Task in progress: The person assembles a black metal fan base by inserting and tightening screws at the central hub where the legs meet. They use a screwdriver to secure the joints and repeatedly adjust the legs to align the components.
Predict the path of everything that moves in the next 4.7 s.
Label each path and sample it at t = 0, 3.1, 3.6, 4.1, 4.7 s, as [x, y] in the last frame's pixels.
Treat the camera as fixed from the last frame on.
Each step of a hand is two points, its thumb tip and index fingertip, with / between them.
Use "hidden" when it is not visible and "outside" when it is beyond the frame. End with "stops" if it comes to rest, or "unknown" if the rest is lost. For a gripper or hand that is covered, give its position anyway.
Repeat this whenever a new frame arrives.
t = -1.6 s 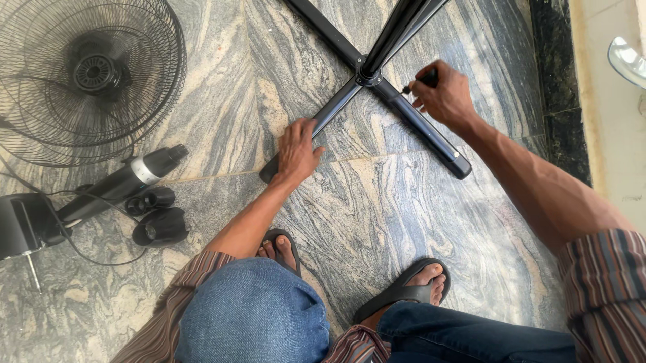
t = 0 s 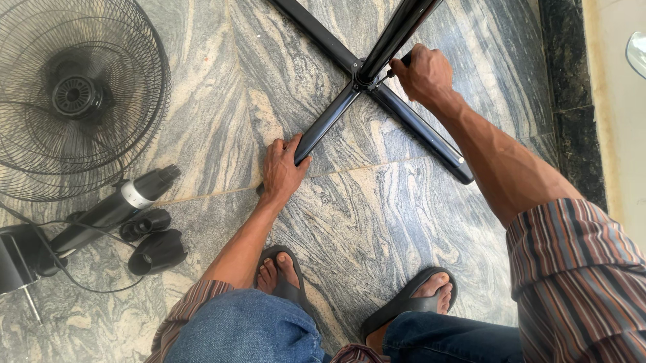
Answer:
black-handled screwdriver: [397, 69] hidden [404, 101] [416, 87] [417, 88]
left hand: [310, 160]/[298, 136] [621, 59]/[607, 28] unknown
right hand: [396, 60]/[411, 72] [400, 107]/[401, 116] [407, 93]/[407, 97] [412, 80]/[423, 84] [405, 77]/[407, 86]

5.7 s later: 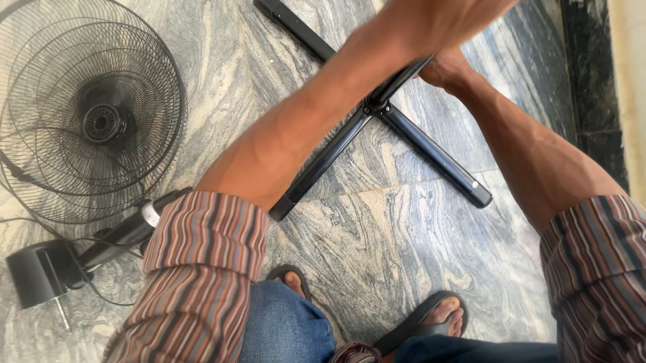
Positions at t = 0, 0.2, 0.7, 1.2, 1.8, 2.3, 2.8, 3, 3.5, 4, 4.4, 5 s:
black-handled screwdriver: [393, 68] [392, 63] [395, 71] [361, 57] [367, 64] [373, 67] [370, 66] [372, 66] [372, 66] [379, 68] [374, 71] [373, 70]
right hand: [405, 57]/[404, 53] [398, 61]/[397, 55] [396, 67]/[397, 65] outside outside/[448, 0] outside outside outside outside outside outside outside

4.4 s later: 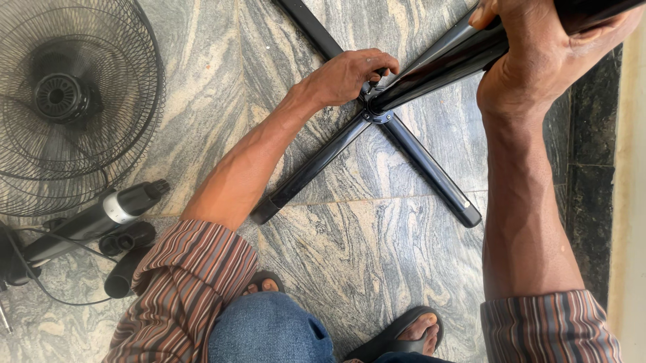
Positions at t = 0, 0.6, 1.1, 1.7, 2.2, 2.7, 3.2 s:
left hand: [369, 69]/[400, 68] [379, 78]/[382, 70] [382, 76]/[393, 71] [390, 79]/[397, 69] [389, 72]/[379, 63] [384, 73]/[386, 61] [389, 71]/[379, 62]
right hand: outside/[506, 3] outside/[504, 12] outside/[504, 3] outside/[492, 7] outside/[495, 5] outside/[496, 2] outside/[489, 6]

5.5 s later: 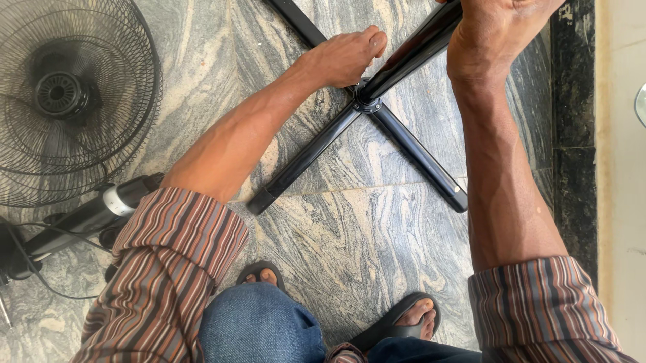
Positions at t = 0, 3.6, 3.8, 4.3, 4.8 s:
black-handled screwdriver: [363, 71] [337, 50] [349, 79] [362, 85] [348, 74]
left hand: [358, 57]/[370, 52] [351, 49]/[346, 49] [355, 83]/[355, 76] [359, 83]/[365, 81] [350, 77]/[350, 70]

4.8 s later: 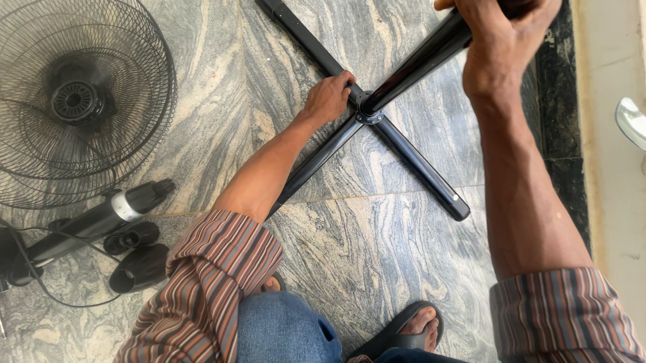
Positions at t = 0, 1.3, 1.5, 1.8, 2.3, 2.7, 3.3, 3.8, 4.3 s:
black-handled screwdriver: [348, 85] hidden hidden [367, 56] [364, 152] [378, 186] [343, 115] [319, 65] [277, 54]
small metal screw: hidden hidden [384, 24] [399, 48] [411, 154] [451, 216] [516, 260] [606, 285] [610, 278]
left hand: [350, 88]/[350, 81] [382, 20]/[380, 19] [385, 28]/[381, 20] [396, 47]/[399, 43] [406, 149]/[405, 99] [422, 187]/[430, 153] outside/[410, 20] outside/[343, 25] [310, 7]/[300, 27]

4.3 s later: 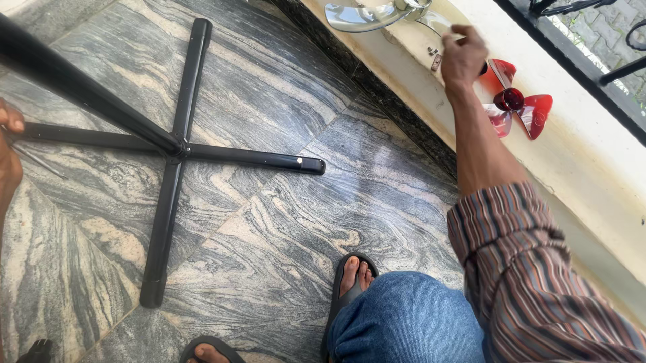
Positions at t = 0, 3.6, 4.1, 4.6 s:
black-handled screwdriver: [18, 150] [167, 137] stops
right hand: [448, 36]/[453, 28] [166, 140]/[167, 143] [169, 140]/[172, 137] [168, 132]/[172, 137]

